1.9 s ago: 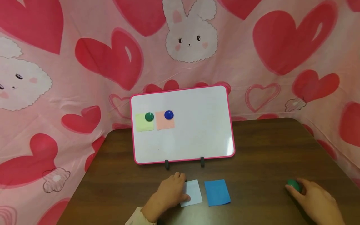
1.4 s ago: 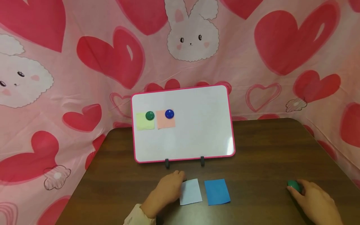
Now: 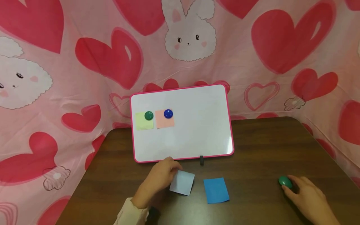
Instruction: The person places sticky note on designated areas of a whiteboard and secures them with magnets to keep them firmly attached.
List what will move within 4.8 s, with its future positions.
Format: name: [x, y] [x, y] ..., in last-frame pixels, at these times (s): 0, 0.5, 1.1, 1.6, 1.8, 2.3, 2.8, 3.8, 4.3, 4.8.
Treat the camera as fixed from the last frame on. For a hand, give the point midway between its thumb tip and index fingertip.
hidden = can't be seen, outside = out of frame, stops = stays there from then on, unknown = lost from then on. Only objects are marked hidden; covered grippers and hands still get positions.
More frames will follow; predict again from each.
light blue sticky note: [182, 182] [181, 171] [182, 155] [185, 146] [185, 140] [187, 132] [185, 128] [186, 118] stops
left hand: [178, 173] [176, 161] [173, 146] [175, 137] [175, 134] [177, 128] [177, 122] [177, 116] [177, 114] [176, 113]

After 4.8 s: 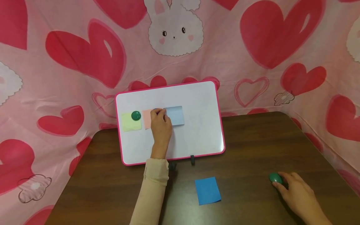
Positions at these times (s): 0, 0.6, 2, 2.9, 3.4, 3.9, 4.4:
round green magnet: [276, 178] [276, 178] [275, 178] [275, 179] [275, 178] [272, 177] [259, 163]
left hand: [165, 112] [164, 111] [165, 111] [169, 111] [172, 111] [172, 113] [172, 115]
right hand: [280, 180] [279, 180] [279, 180] [279, 180] [279, 180] [275, 178] [261, 165]

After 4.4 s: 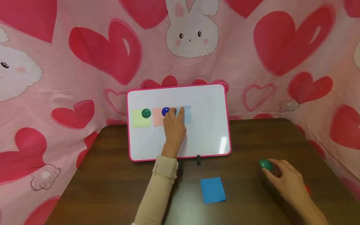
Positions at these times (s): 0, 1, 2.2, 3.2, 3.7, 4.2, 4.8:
round green magnet: [266, 165] [224, 133] [188, 111] stops
left hand: [182, 114] [184, 117] [181, 117] [180, 118] [181, 117] [184, 119] [205, 163]
right hand: [267, 167] [224, 135] [189, 112] [187, 111] [193, 111] [213, 122] [253, 145]

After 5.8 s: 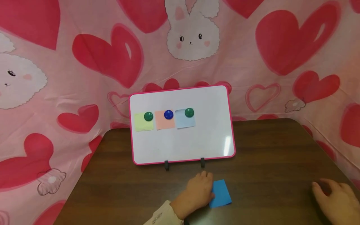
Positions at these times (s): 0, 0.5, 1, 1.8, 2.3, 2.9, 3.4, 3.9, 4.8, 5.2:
bright blue sticky note: [219, 193] [219, 194] [218, 192] [219, 198] [214, 195] [207, 178] [206, 169] [205, 154] [205, 142] [209, 133]
round red magnet: hidden hidden hidden [318, 196] [317, 196] [317, 196] [317, 195] [312, 193] stops
left hand: [212, 191] [212, 189] [211, 189] [218, 197] [215, 188] [208, 169] [204, 155] [200, 144] [198, 132] [201, 127]

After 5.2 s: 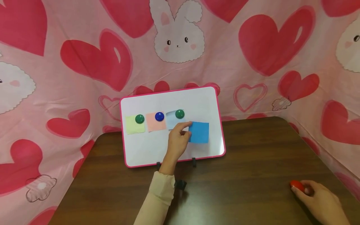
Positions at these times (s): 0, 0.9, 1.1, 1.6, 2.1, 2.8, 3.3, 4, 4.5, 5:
bright blue sticky note: [199, 133] [199, 121] [199, 119] stops
round red magnet: [297, 186] [296, 185] [297, 185] [296, 185] [296, 185] [296, 186] [297, 185] [292, 181] [283, 170] [261, 150]
left hand: [191, 127] [191, 118] [192, 116] [192, 115] [193, 115] stops
right hand: [301, 186] [301, 186] [301, 186] [300, 185] [300, 185] [300, 185] [300, 186] [295, 181] [285, 172] [263, 153]

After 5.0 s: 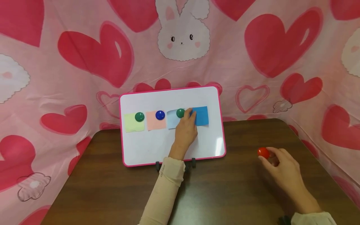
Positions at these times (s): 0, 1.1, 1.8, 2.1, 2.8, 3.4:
round red magnet: [263, 153] [233, 129] [218, 118] [213, 116] [207, 110] [204, 110]
right hand: [265, 155] [234, 130] [219, 120] [213, 118] [206, 111] [204, 111]

